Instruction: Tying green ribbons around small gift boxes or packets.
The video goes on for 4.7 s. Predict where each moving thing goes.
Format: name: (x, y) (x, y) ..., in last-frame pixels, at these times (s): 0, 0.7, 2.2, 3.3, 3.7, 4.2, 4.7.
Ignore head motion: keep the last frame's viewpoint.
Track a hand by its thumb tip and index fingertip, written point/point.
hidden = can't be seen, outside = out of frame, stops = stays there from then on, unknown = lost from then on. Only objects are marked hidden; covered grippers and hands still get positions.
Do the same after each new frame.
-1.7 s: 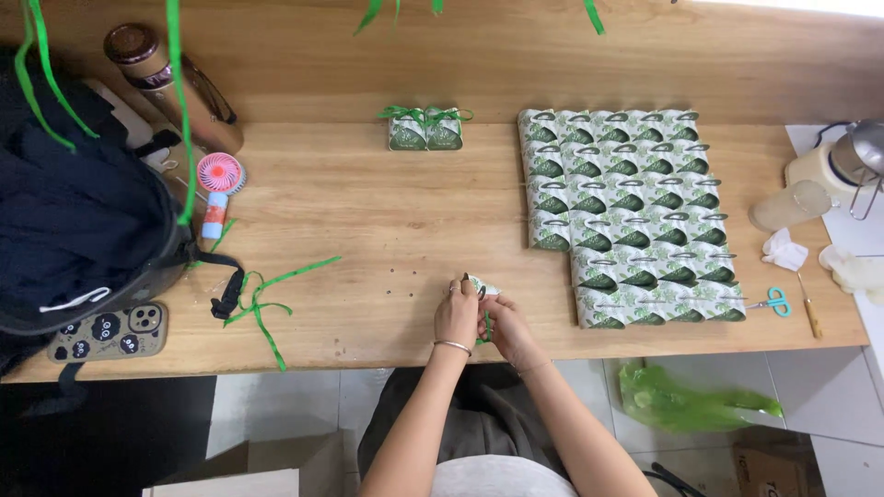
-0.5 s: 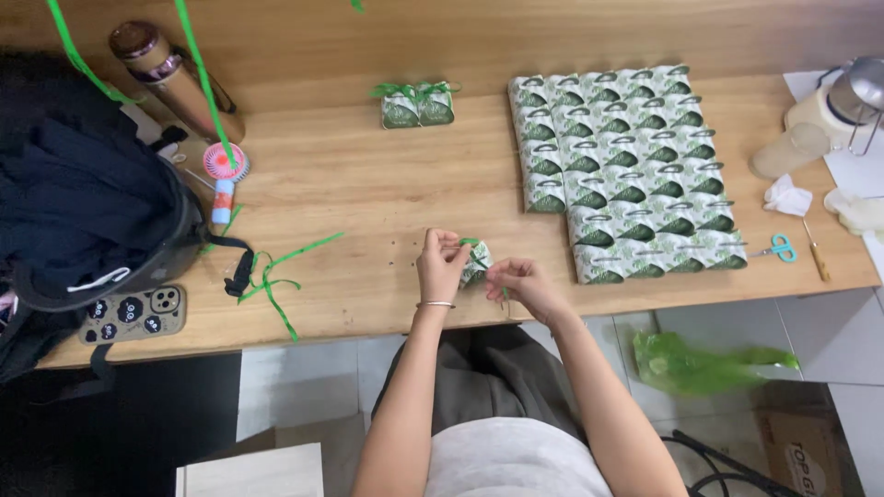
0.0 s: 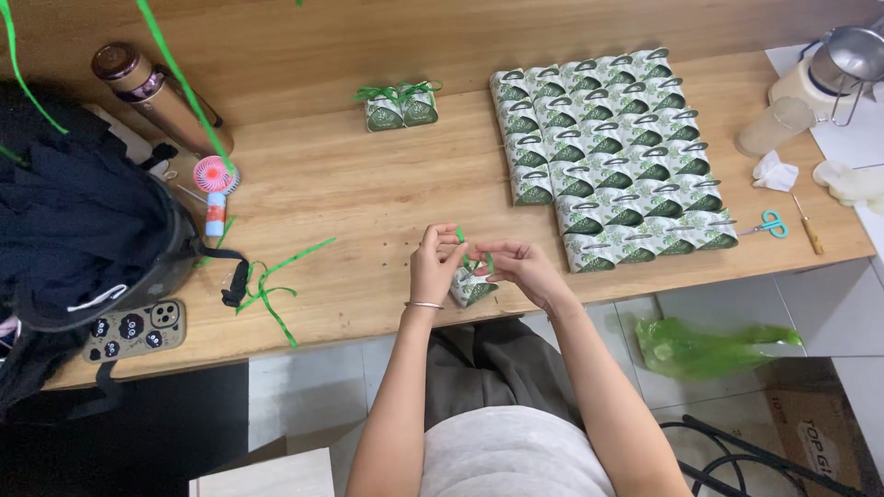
small leaf-patterned gift box: (471, 284) (473, 283) (474, 283) (466, 279) (462, 262) (463, 273) (466, 270)
green ribbon: (477, 262) (478, 254) (472, 263) (468, 270) (462, 260) (458, 255) (464, 259)
left hand: (465, 244)/(454, 228) (474, 245)/(471, 238) (466, 251)/(455, 242) (412, 253)/(397, 249) (409, 251)/(399, 250) (456, 258)/(459, 247) (457, 257)/(455, 258)
right hand: (493, 257)/(479, 250) (489, 248)/(480, 251) (488, 255)/(491, 252) (526, 278)/(529, 286) (523, 264)/(532, 267) (463, 260)/(469, 254) (472, 259)/(476, 259)

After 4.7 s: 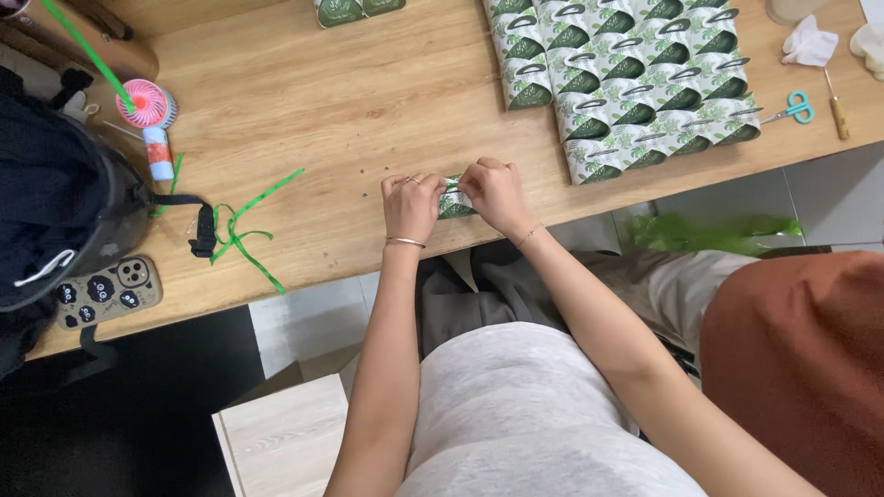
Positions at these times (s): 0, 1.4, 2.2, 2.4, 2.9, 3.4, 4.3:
green ribbon: (452, 186) (457, 186) (448, 195) (451, 197) (450, 187) (449, 183) (451, 206)
left hand: (443, 185)/(441, 186) (450, 195)/(445, 190) (431, 205)/(426, 208) (440, 195)/(441, 200) (432, 181)/(440, 178) (446, 187)/(442, 180) (455, 195)/(449, 188)

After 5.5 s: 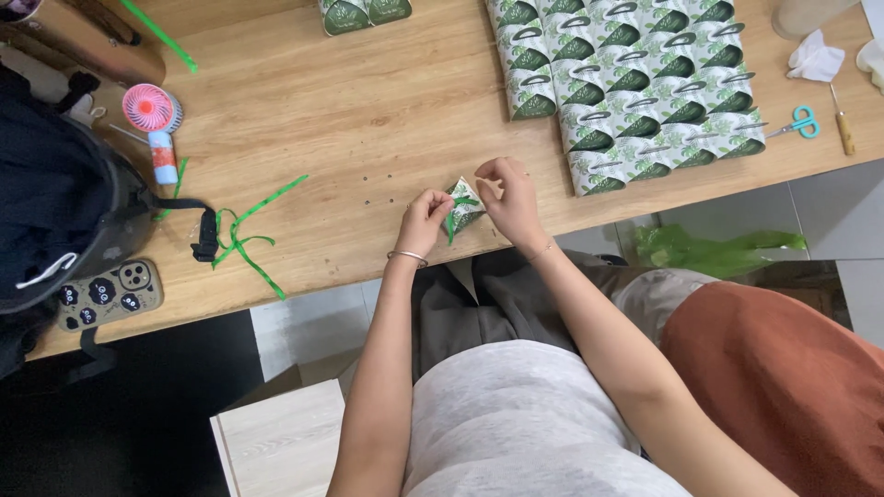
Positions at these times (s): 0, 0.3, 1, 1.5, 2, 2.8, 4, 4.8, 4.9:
small leaf-patterned gift box: (463, 206) (460, 206) (461, 207) (461, 208) (461, 204) (444, 56) outside stops
green ribbon: (459, 204) (459, 203) (462, 201) (461, 205) (464, 198) (442, 43) outside stops
left hand: (450, 202)/(449, 202) (450, 196)/(454, 200) (454, 205)/(448, 192) (452, 219)/(442, 204) (465, 212)/(442, 200) (443, 53)/(440, 47) unknown
right hand: (480, 184)/(481, 177) (472, 210)/(468, 211) (475, 199)/(476, 196) (474, 193)/(476, 189) (504, 182)/(506, 177) (509, 216)/(513, 212) (504, 207)/(508, 201) outside outside

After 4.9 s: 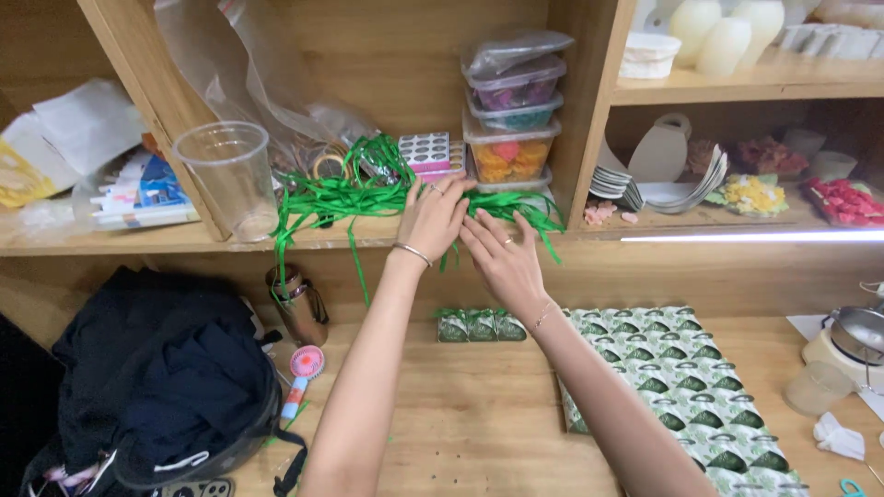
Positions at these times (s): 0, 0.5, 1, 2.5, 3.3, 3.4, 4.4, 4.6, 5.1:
small leaf-patterned gift box: (576, 417) (576, 417) (576, 417) (576, 417) (596, 410) (596, 411) outside stops
green ribbon: hidden (464, 246) (503, 252) (610, 477) (632, 461) (628, 459) (588, 461) (589, 464) (580, 484)
left hand: (462, 202)/(466, 185) (455, 214)/(461, 206) (458, 209)/(464, 198) unknown
right hand: (476, 255)/(458, 226) (478, 252)/(470, 237) (545, 301)/(536, 288) outside outside/(670, 493) outside/(644, 496) outside outside outside

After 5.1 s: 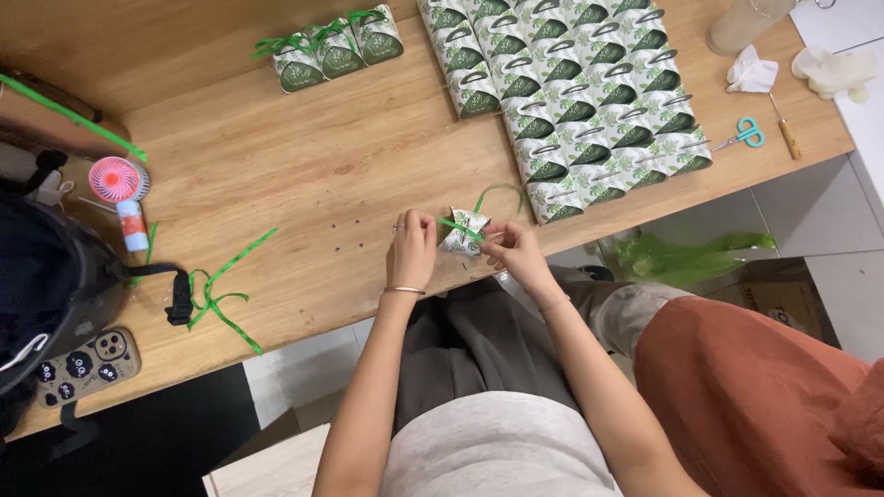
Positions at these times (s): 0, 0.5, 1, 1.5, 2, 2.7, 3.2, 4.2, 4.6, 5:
small leaf-patterned gift box: (464, 232) (450, 244) (451, 252) (459, 261) (441, 205) (437, 179) (420, 158) (441, 159) (439, 157) (445, 162)
green ribbon: (477, 218) (448, 234) (452, 243) (480, 246) (470, 176) (455, 152) (421, 132) (442, 136) (432, 146) (433, 155)
left hand: (432, 222)/(425, 221) (389, 202)/(392, 203) (432, 227)/(415, 209) (456, 227)/(459, 223) (426, 185)/(427, 181) (432, 115)/(433, 114) (428, 109)/(430, 105) (439, 145)/(425, 122) (441, 157)/(431, 130) (434, 150)/(433, 143)
right hand: (484, 244)/(484, 232) (499, 261)/(501, 246) (501, 262)/(495, 256) (488, 251)/(473, 230) (490, 161)/(476, 167) (465, 114)/(447, 123) (434, 117)/(424, 127) (450, 145)/(450, 124) (449, 159)/(443, 142) (467, 161)/(465, 154)

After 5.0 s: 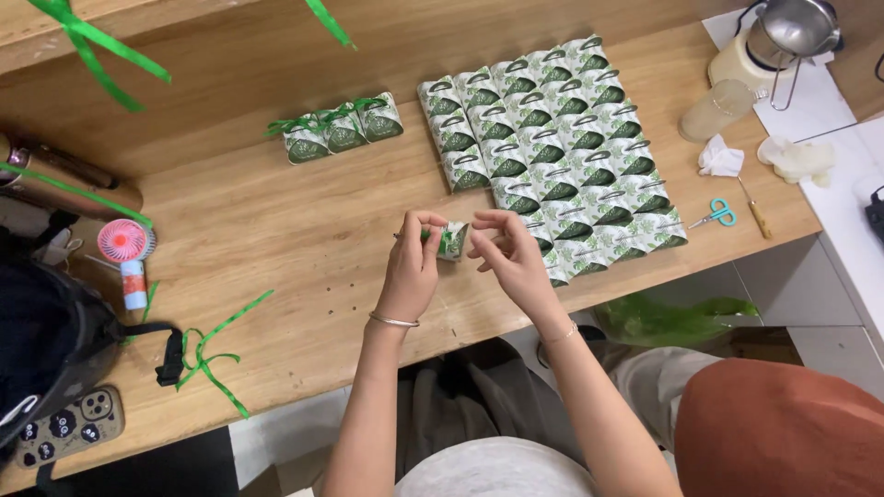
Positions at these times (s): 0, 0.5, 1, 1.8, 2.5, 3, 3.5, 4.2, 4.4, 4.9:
small leaf-patterned gift box: (450, 240) (442, 246) (435, 270) (421, 298) (417, 310) (419, 308) (423, 313) (425, 311) (418, 310) (415, 310)
green ribbon: (439, 233) (438, 263) (433, 265) (416, 293) stops
left hand: (440, 230)/(439, 223) (430, 267)/(417, 256) (327, 266)/(311, 262) (308, 290)/(293, 278) (411, 307)/(414, 300) (410, 303)/(410, 300) (400, 291)/(411, 301) (399, 290)/(410, 294) (375, 293)/(378, 306) (390, 301)/(394, 308)
right hand: (472, 239)/(470, 231) (470, 268)/(472, 276) (543, 255)/(552, 260) (519, 266)/(545, 246) (433, 309)/(437, 307) (442, 303)/(445, 301) (442, 301)/(439, 303) (451, 289)/(448, 294) (458, 285)/(459, 294) (456, 284)/(451, 290)

